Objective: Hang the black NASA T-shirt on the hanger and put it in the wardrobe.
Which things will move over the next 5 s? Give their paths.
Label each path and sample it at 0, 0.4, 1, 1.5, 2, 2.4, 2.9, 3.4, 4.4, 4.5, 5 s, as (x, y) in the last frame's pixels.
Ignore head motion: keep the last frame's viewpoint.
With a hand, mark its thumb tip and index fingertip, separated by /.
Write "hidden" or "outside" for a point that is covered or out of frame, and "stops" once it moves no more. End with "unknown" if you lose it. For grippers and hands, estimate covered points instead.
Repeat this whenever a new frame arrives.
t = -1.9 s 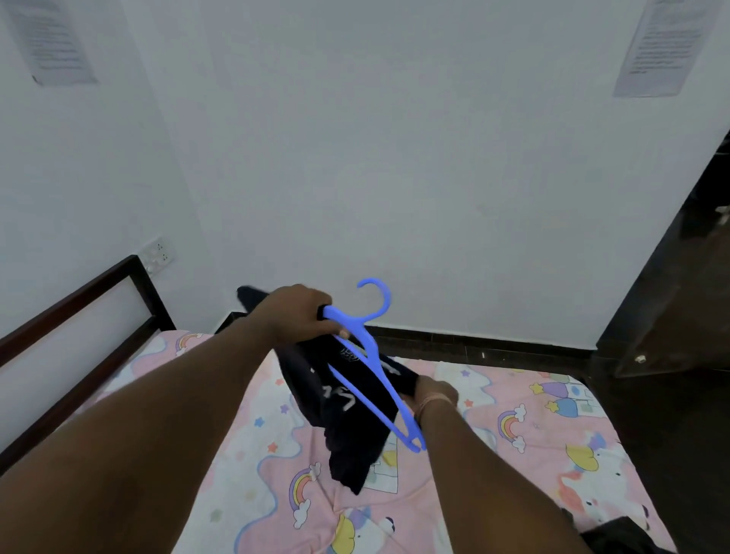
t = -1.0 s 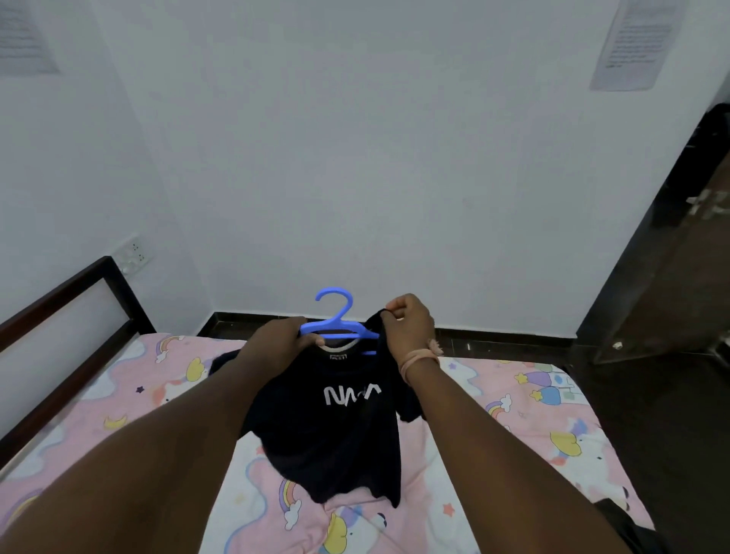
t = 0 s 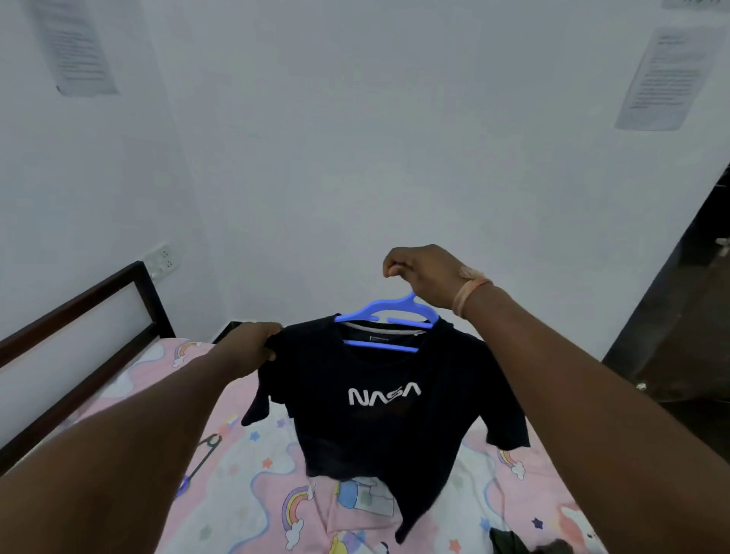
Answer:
black NASA T-shirt: (382, 411) (383, 409) (410, 395) (399, 373) (386, 369) (393, 360) (409, 355) (372, 374) outside outside outside
blue plastic hanger: (390, 312) (393, 312) (415, 291) (391, 265) (383, 259) (391, 235) (400, 211) (342, 210) outside outside hidden
left hand: (265, 363)/(279, 350) (279, 337)/(285, 319) (341, 339)/(334, 301) (342, 281)/(337, 298) (328, 272)/(324, 288) (337, 258)/(338, 273) (346, 248)/(339, 253) (226, 302)/(231, 280) outside unknown
right hand: (398, 269)/(389, 277) (406, 270)/(398, 280) (434, 246)/(423, 255) (481, 325)/(485, 311) (515, 326)/(515, 333) (509, 293)/(509, 291) (434, 179)/(425, 197) (375, 168)/(371, 193) outside outside unknown

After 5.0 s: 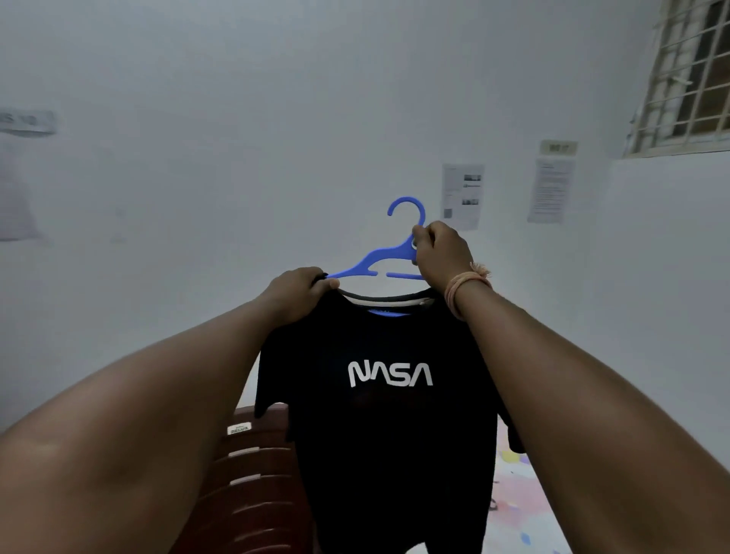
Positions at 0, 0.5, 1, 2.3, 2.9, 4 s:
black NASA T-shirt: (390, 414) (254, 391) (59, 404) hidden hidden hidden
blue plastic hanger: (391, 256) (253, 230) outside hidden hidden hidden
left hand: (334, 280)/(323, 295) (180, 262)/(151, 286) outside unknown
right hand: (421, 227)/(422, 248) (336, 265)/(336, 271) (133, 238)/(145, 246) unknown

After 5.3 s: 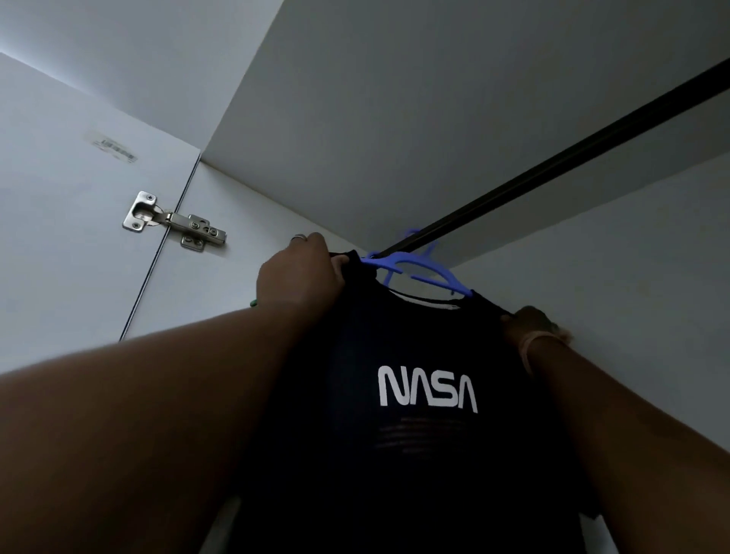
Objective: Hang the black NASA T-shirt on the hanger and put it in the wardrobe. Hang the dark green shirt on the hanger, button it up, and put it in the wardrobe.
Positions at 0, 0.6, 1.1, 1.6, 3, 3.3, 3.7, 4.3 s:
black NASA T-shirt: (416, 423) (380, 473) (361, 528) outside hidden hidden hidden hidden
blue plastic hanger: (414, 264) (376, 297) (361, 304) hidden hidden hidden hidden hidden
left hand: (340, 250)/(319, 258) (301, 306)/(275, 306) (270, 302)/(241, 293) outside unknown
right hand: (499, 319)/(513, 330) (460, 359)/(472, 342) unknown

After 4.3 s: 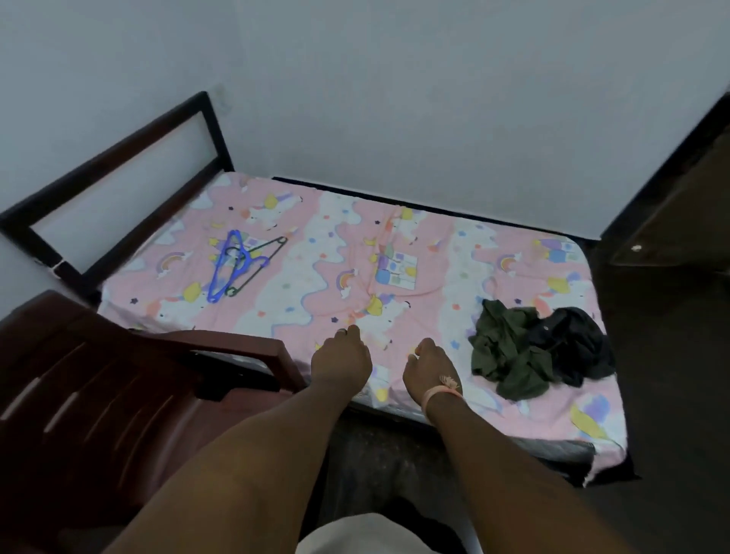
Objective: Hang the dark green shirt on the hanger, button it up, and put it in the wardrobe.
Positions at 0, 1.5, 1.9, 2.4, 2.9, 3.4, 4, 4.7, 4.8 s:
blue plastic hanger: (230, 264) (230, 264) (230, 264) (229, 258) (297, 270) (299, 271) (305, 266) stops
left hand: (356, 343)/(352, 334) (245, 258)/(244, 263) (230, 287)/(224, 282) (221, 287)/(221, 288) (286, 305)/(290, 303) (290, 304)/(287, 305) (350, 278)/(353, 281) (472, 319)/(471, 320) (487, 325)/(487, 331)
right hand: (413, 356)/(420, 353) (255, 252)/(258, 252) (258, 276)/(259, 275) (258, 276)/(260, 272) (318, 272)/(319, 271) (305, 294)/(308, 294) (364, 279)/(363, 282) (482, 321)/(504, 318) (483, 331)/(517, 332)

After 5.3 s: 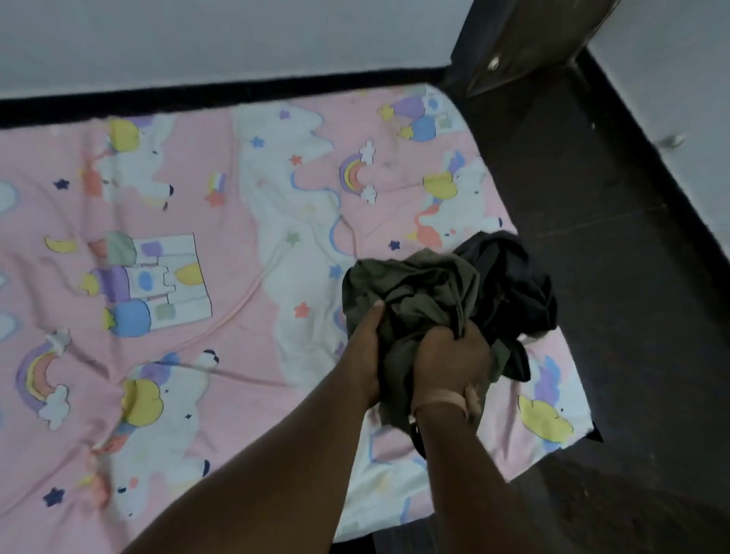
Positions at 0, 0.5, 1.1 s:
dark green shirt: (413, 314) outside hidden
left hand: (388, 299)/(412, 311) (129, 268)/(170, 252) unknown
right hand: (447, 333)/(449, 311) (218, 345)/(194, 291) unknown

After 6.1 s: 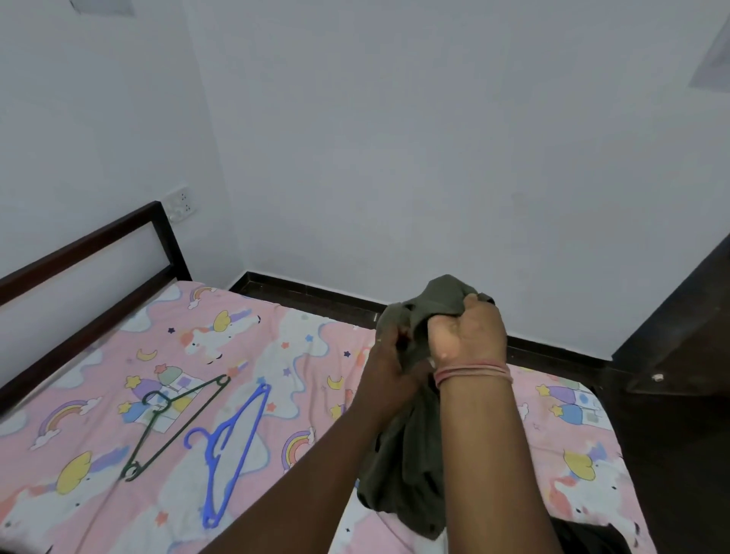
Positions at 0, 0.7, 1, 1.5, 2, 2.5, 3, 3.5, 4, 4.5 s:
blue plastic hanger: (232, 451) (232, 451) (232, 451) (232, 451) (232, 451) (232, 451) (232, 451) (232, 451) (180, 423) (203, 423)
dark green shirt: (416, 417) (388, 438) (408, 414) (391, 384) (410, 393) (400, 439) (368, 460) (352, 459) (305, 510) (342, 461)
left hand: (435, 360)/(422, 327) (415, 328)/(414, 322) (347, 315)/(339, 331) (318, 257)/(334, 248) (353, 327)/(349, 306) (339, 354)/(341, 358) (309, 442)/(312, 442) (254, 485)/(259, 487) (255, 499)/(259, 504) (249, 503)/(255, 501)
right hand: (462, 297)/(455, 280) (437, 337)/(415, 323) (517, 301)/(489, 257) (523, 328)/(507, 290) (563, 315)/(550, 280) (452, 356)/(457, 364) (352, 415)/(350, 416) (276, 455)/(276, 443) (231, 443)/(222, 422) (238, 434)/(232, 426)

